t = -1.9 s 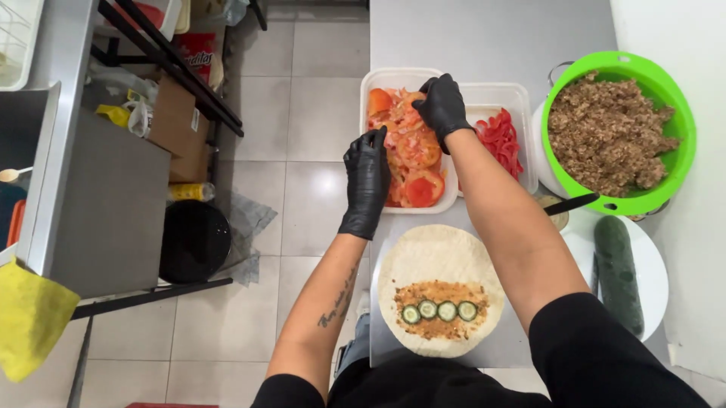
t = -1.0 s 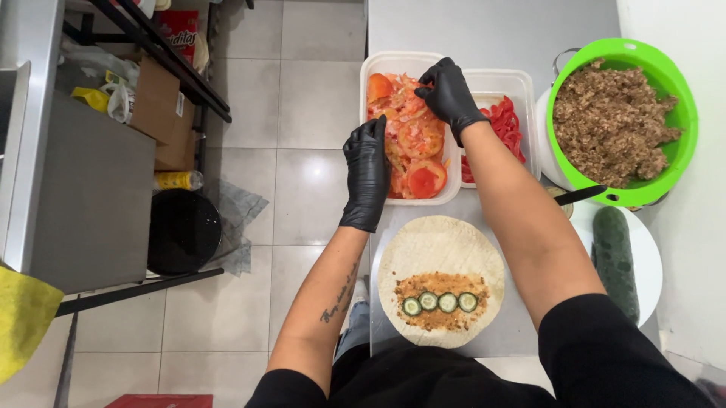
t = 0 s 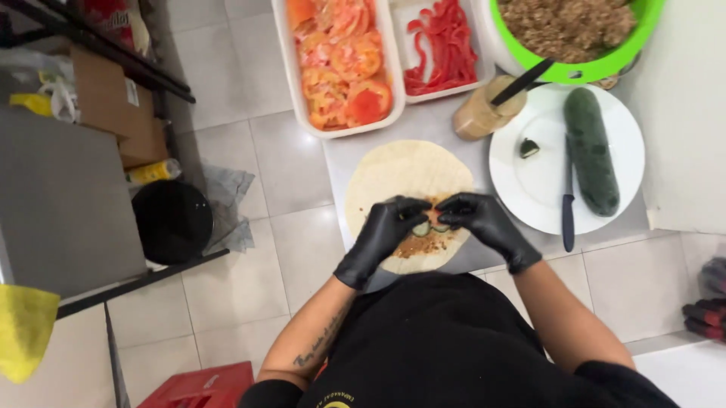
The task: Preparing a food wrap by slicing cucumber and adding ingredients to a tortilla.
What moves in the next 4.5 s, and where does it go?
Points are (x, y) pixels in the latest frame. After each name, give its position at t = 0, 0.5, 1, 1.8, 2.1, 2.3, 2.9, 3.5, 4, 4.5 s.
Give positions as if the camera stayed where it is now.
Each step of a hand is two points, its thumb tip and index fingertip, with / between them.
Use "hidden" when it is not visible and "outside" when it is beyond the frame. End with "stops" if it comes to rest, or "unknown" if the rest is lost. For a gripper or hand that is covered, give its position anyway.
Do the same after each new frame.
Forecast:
round red tomato slice: (366, 105) (366, 105) (365, 105) (362, 105) (349, 108) (345, 112) (361, 99) (375, 138) (398, 211) (397, 238)
left hand: (424, 217)/(427, 201) (404, 199)/(406, 183) (379, 133)/(341, 96) (386, 135)/(345, 93) (384, 136)/(342, 92) (385, 135)/(339, 94) (382, 134)/(341, 96) (388, 157)/(366, 129) (397, 214)/(388, 209) (393, 240)/(383, 227)
right hand: (442, 219)/(438, 209) (415, 161)/(419, 145) (357, 119)/(372, 80) (369, 117)/(362, 84) (361, 124)/(350, 96) (352, 117)/(349, 96) (361, 102)/(358, 87) (392, 124)/(384, 111) (425, 200)/(415, 183) (418, 237)/(408, 215)

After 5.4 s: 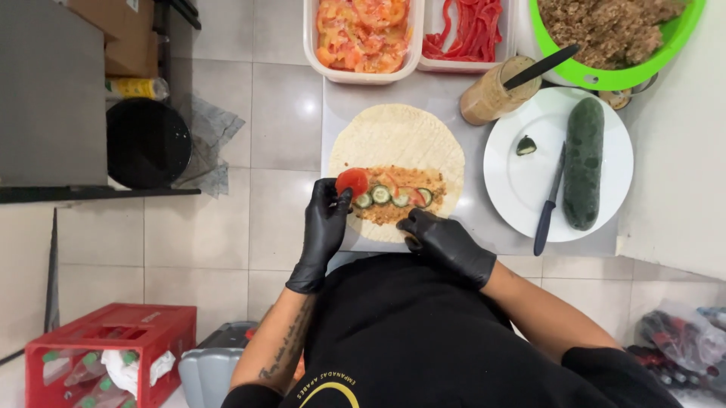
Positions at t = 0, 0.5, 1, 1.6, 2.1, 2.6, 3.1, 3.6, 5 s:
round red tomato slice: (352, 182) (369, 188) (379, 192) (388, 193) (386, 192) (363, 189) (353, 178) (360, 185) (385, 197)
left hand: (350, 191)/(343, 185) (365, 199)/(358, 178) (379, 206)/(372, 177) (371, 193)/(384, 184) (388, 203)/(395, 190) (349, 196)/(352, 182) (339, 188)/(341, 173) (355, 196)/(354, 176) (359, 196)/(359, 179)
right hand: (405, 240)/(399, 226) (390, 199)/(383, 166) (383, 198)/(378, 178) (388, 202)/(390, 185) (395, 193)/(392, 179) (395, 194)/(394, 186) (381, 198)/(378, 189) (373, 205)/(357, 175) (384, 212)/(385, 184)

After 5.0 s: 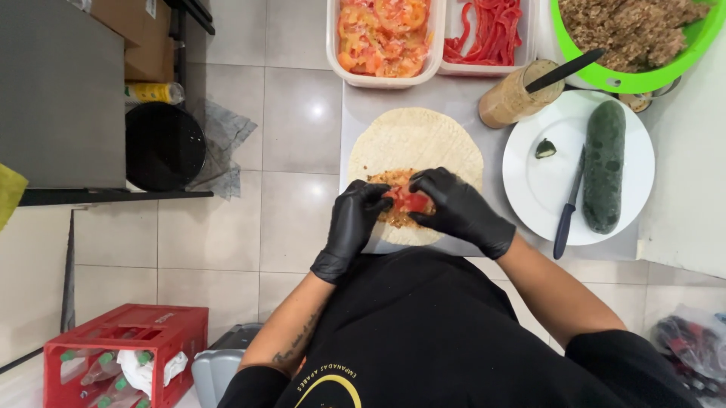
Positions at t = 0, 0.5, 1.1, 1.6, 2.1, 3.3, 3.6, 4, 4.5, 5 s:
small orange tomato piece: hidden hidden hidden hidden (353, 62) (431, 144) (431, 144) (431, 184) (436, 198) (438, 194)
left hand: (387, 200)/(387, 183) (385, 202)/(379, 181) (411, 214)/(409, 178) (396, 176)/(389, 142) (355, 94)/(342, 66) (400, 152)/(404, 130) (392, 163)/(402, 142) (412, 192)/(419, 174) (424, 206)/(433, 192) (479, 80)/(476, 59)
right hand: (412, 216)/(414, 189) (442, 212)/(447, 182) (432, 212)/(430, 182) (426, 110)/(425, 92) (357, 77)/(347, 60) (456, 166)/(453, 156) (432, 164)/(433, 137) (434, 193)/(436, 171) (436, 205)/(443, 190) (471, 168)/(472, 155)

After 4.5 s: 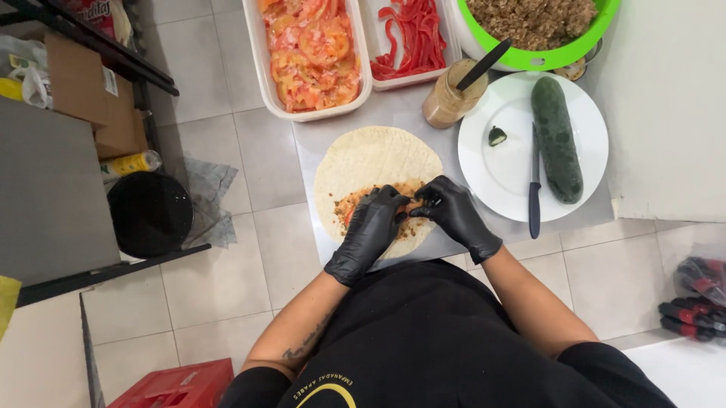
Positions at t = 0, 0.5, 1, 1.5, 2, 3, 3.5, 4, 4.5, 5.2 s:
single red pepper strip: hidden hidden hidden outside outside (419, 68) (409, 193) (396, 202) (390, 214) (415, 198)
clear tub of red pepper strips: (408, 34) (408, 34) (408, 34) (408, 34) outside (418, 4) (425, 20) stops
left hand: (402, 216)/(407, 201) (423, 88)/(415, 69) (454, 33)/(414, 13) (411, 21)/(408, 21) outside (406, 91)/(406, 78) (401, 205)/(409, 189) (387, 209)/(394, 194) (381, 228)/(385, 216) (411, 127)/(414, 92)
right hand: (414, 213)/(417, 197) (435, 172)/(432, 160) (423, 166)/(418, 156) (423, 162)/(417, 152) (423, 149)/(418, 135) (415, 75)/(410, 66) (405, 136)/(397, 120) (406, 206)/(398, 195) (398, 212)/(391, 206) (405, 54)/(401, 42)

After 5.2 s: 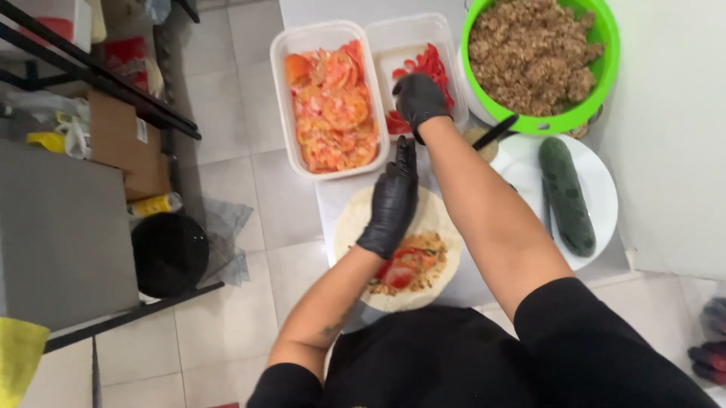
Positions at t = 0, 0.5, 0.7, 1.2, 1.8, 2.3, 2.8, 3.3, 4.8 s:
bunch of red pepper strips: hidden hidden hidden (411, 122) (418, 113) (419, 55) (402, 172) (412, 230) (385, 263)
left hand: (406, 176)/(408, 144) (409, 157)/(405, 130) (410, 154)/(404, 129) (408, 166)/(403, 133) (413, 159)/(406, 131) (431, 164)/(406, 129) (406, 189)/(400, 163) (386, 253)/(386, 239) (355, 258)/(350, 249)
right hand: (400, 103)/(397, 92) (387, 112)/(385, 102) (389, 120)/(389, 112) (403, 119)/(401, 110) (416, 107)/(409, 110) (420, 50)/(413, 41) (411, 160)/(402, 156) (425, 224)/(419, 220) (406, 247)/(409, 234)

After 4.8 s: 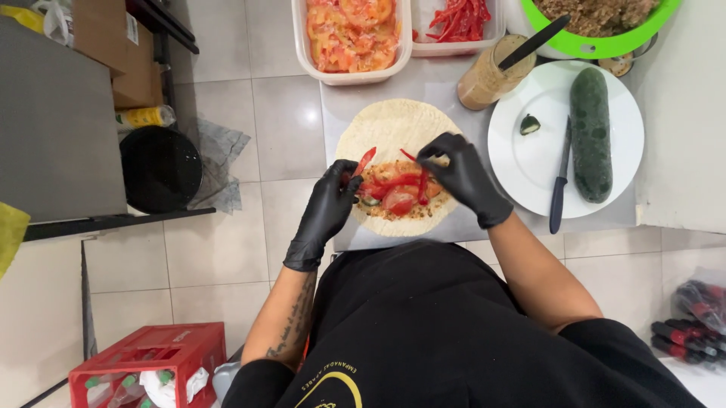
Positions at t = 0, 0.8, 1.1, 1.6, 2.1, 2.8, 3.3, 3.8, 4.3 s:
left hand: (360, 178)/(356, 169) (349, 170)/(347, 162) (371, 179)/(376, 170) (386, 175)/(397, 170) (389, 181)/(391, 161) (360, 177)/(356, 155) (421, 45)/(418, 36) (443, 14)/outside (364, 169)/(370, 148)
right hand: (414, 171)/(419, 159) (421, 194)/(401, 193) (413, 181)/(405, 162) (412, 187)/(408, 171) (419, 181)/(420, 171) (406, 198)/(408, 188) (452, 172)/(460, 160) (467, 152)/(462, 131) (442, 162)/(440, 149)

